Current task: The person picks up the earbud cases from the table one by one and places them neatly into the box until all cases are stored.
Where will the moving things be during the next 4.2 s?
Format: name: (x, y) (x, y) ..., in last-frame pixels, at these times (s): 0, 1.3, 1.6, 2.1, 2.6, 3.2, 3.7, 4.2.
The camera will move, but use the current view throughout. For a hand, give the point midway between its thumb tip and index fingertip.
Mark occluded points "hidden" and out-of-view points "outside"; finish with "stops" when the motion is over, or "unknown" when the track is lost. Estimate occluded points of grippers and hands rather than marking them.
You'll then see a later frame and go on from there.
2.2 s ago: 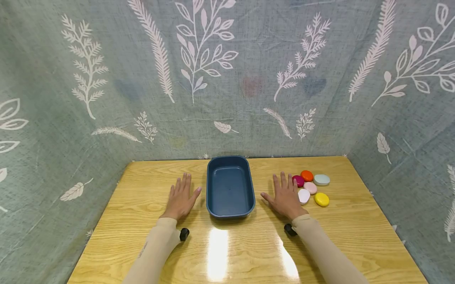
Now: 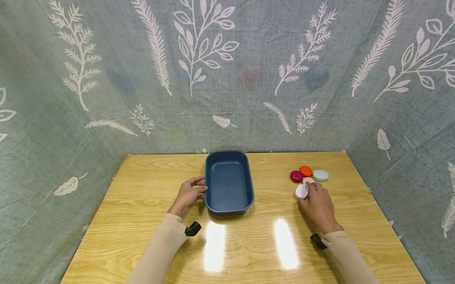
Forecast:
white oval earbud case: (301, 192) (300, 192) (298, 191) (293, 186) (283, 180) (271, 175) (259, 174) (247, 176)
right hand: (298, 191) (293, 193) (292, 191) (287, 187) (278, 181) (265, 175) (251, 175) (239, 177)

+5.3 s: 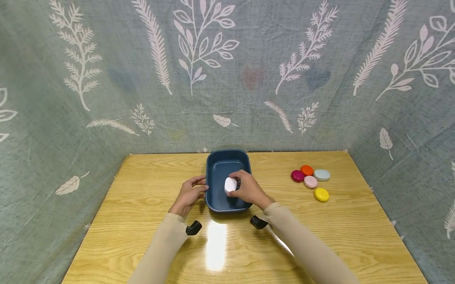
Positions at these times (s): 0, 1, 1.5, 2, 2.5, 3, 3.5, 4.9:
right hand: (223, 187) (220, 193) (221, 186) (232, 180) (249, 173) (265, 173) (280, 175) (317, 190)

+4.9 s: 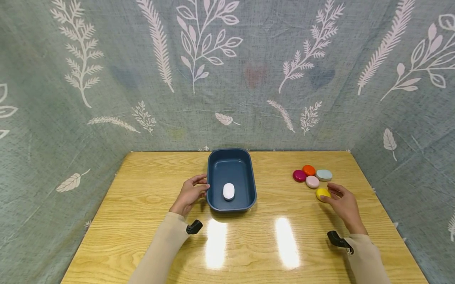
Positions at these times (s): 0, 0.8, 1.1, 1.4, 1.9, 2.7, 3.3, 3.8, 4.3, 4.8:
yellow round earbud case: (323, 194) (323, 195) (324, 194) (323, 195) (324, 195) (321, 192) (313, 186) (304, 182) (295, 178) (287, 177)
right hand: (319, 191) (319, 195) (319, 196) (320, 196) (320, 196) (318, 194) (308, 187) (299, 184) (290, 180) (282, 178)

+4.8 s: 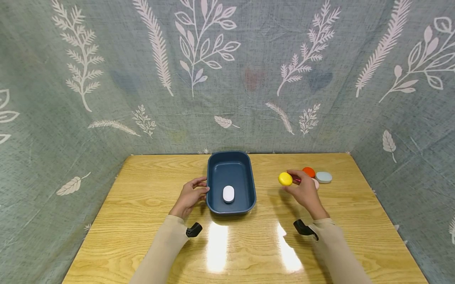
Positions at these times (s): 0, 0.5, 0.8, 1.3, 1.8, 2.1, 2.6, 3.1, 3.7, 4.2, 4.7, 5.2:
yellow round earbud case: (285, 179) (274, 178) (269, 177) (260, 176) (251, 175) (247, 174) (240, 172) (236, 170) (232, 171) (229, 174) (229, 175) (231, 178)
right hand: (281, 180) (270, 179) (264, 178) (255, 178) (246, 177) (241, 175) (233, 173) (230, 172) (227, 173) stops

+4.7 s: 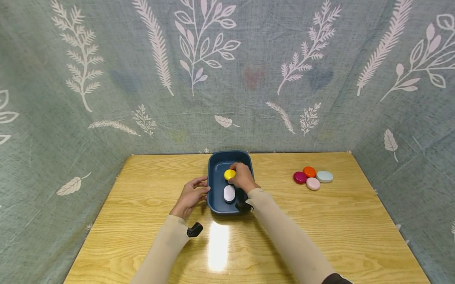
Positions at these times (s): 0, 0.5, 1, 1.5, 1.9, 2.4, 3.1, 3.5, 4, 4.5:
right hand: (224, 175) (226, 175) (232, 168) (254, 167) (271, 171) (285, 176) (301, 182) (308, 185) stops

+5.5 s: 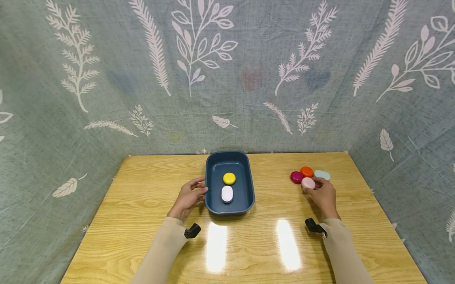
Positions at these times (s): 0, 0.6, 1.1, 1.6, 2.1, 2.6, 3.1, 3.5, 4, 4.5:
light pink round earbud case: (308, 183) (302, 180) (294, 179) (285, 176) (273, 172) (264, 170) (254, 169) (246, 169) (237, 170) (229, 170)
right hand: (304, 185) (297, 182) (289, 180) (280, 177) (268, 174) (258, 172) (249, 170) (241, 170) (231, 171) (223, 171)

